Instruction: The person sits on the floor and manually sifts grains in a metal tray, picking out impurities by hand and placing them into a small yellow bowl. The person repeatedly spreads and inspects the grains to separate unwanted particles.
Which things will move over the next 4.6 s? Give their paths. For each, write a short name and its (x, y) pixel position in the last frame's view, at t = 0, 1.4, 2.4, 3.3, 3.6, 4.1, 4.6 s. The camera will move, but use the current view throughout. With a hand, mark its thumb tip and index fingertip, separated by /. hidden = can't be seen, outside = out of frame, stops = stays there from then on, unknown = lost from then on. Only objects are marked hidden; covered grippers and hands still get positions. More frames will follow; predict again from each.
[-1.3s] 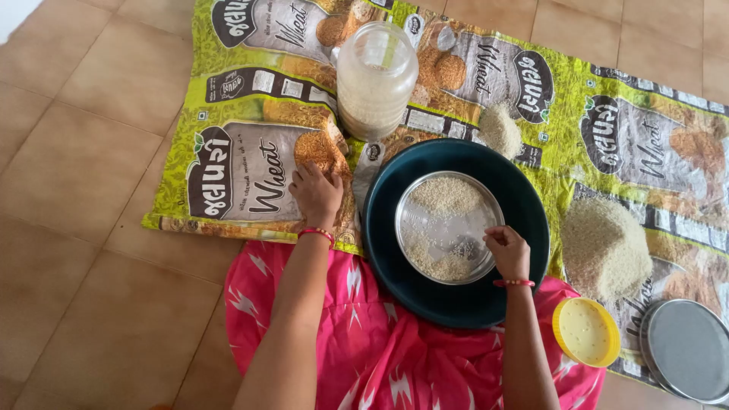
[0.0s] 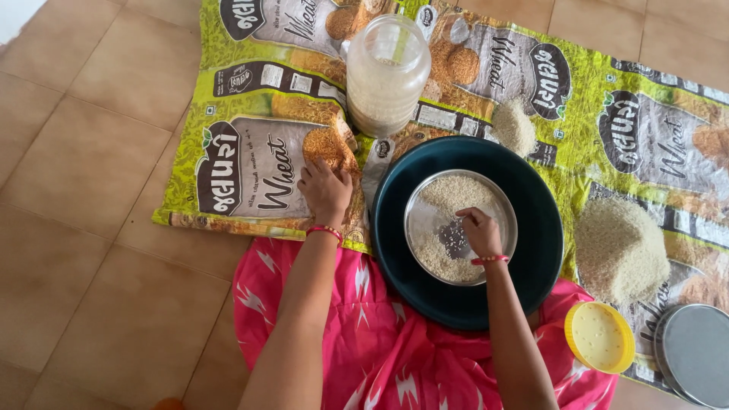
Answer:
right hand: (466, 221)/(457, 216) (449, 208)/(439, 202) (428, 209)/(429, 208) (446, 208)/(445, 208) (465, 216)/(462, 217) (599, 286)/(601, 287) (627, 309)/(635, 312)

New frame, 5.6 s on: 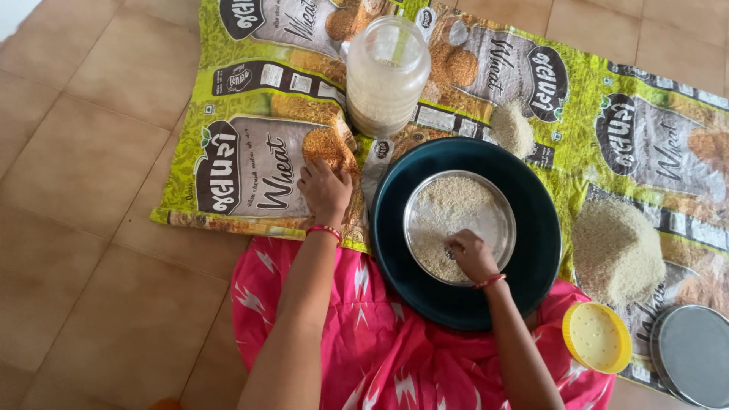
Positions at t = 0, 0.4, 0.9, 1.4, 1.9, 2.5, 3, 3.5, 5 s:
right hand: (460, 241)/(455, 237) (464, 231)/(458, 220) (460, 229)/(451, 217) (478, 229)/(471, 214) (445, 220)/(434, 208) (452, 214)/(436, 203) (445, 213)/(428, 200) (436, 229)/(410, 221) (460, 222)/(454, 217)

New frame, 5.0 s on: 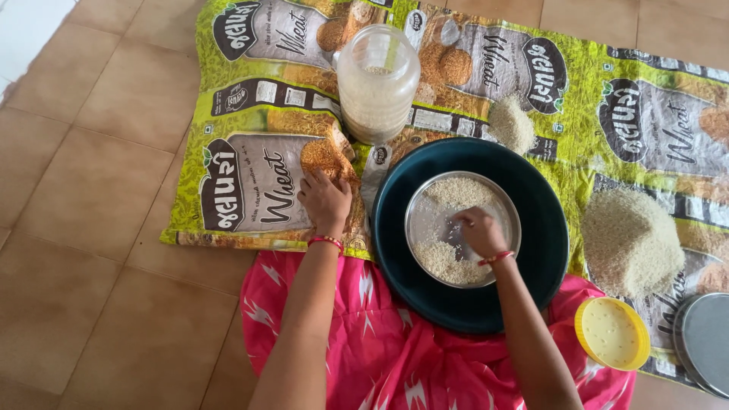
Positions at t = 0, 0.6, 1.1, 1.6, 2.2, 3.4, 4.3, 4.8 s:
right hand: (461, 224)/(455, 219) (487, 215)/(480, 200) (473, 225)/(465, 211) (488, 213)/(485, 196) (490, 216)/(486, 207) (440, 235)/(434, 220) (497, 209)/(496, 189) (499, 204)/(493, 200)

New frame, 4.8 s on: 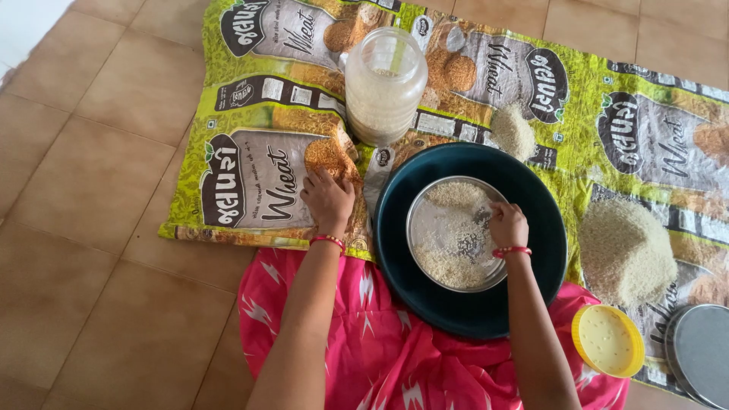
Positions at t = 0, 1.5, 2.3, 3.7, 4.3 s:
right hand: (498, 210)/(492, 206) (474, 232)/(472, 225) (443, 222)/(449, 226) (443, 211)/(441, 211) (437, 209)/(439, 212)

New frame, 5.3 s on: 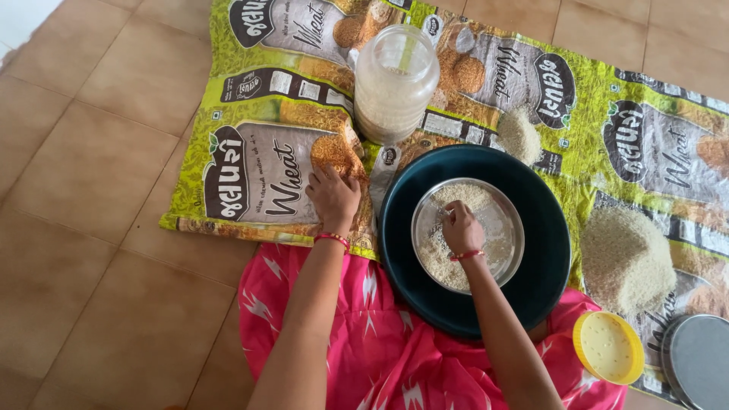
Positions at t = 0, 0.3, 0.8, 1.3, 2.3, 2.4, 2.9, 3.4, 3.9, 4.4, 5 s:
left hand: (349, 178)/(325, 167) (349, 178)/(325, 169) (350, 177)/(324, 167) (349, 177)/(325, 168) (347, 181)/(320, 169) (347, 182)/(320, 170) (342, 188)/(321, 176) (343, 186)/(330, 171) (465, 239)/(466, 222) (453, 243)/(459, 231) (458, 234)/(465, 224)
right hand: (451, 216)/(448, 211) (447, 216)/(444, 214) (444, 217)/(442, 214) (445, 213)/(446, 215) (596, 303)/(595, 300) (612, 322)/(611, 321) (630, 340)/(632, 330) (501, 267)/(527, 252) (495, 267)/(506, 251) (497, 271)/(505, 254) (496, 273)/(505, 255)

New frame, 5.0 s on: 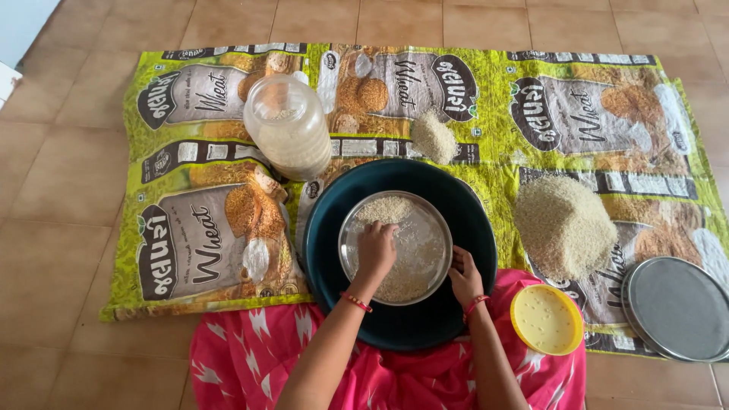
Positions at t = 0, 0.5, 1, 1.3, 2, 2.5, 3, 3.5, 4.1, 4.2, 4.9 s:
left hand: (393, 240)/(397, 229) (389, 249)/(400, 242) (398, 249)/(399, 244) (394, 251)/(394, 243) (389, 239)/(387, 238) (387, 237)/(394, 233) (395, 240)/(397, 234) (395, 248)/(403, 238) (404, 247)/(402, 245) (407, 247)/(402, 245) (396, 243)/(402, 240)

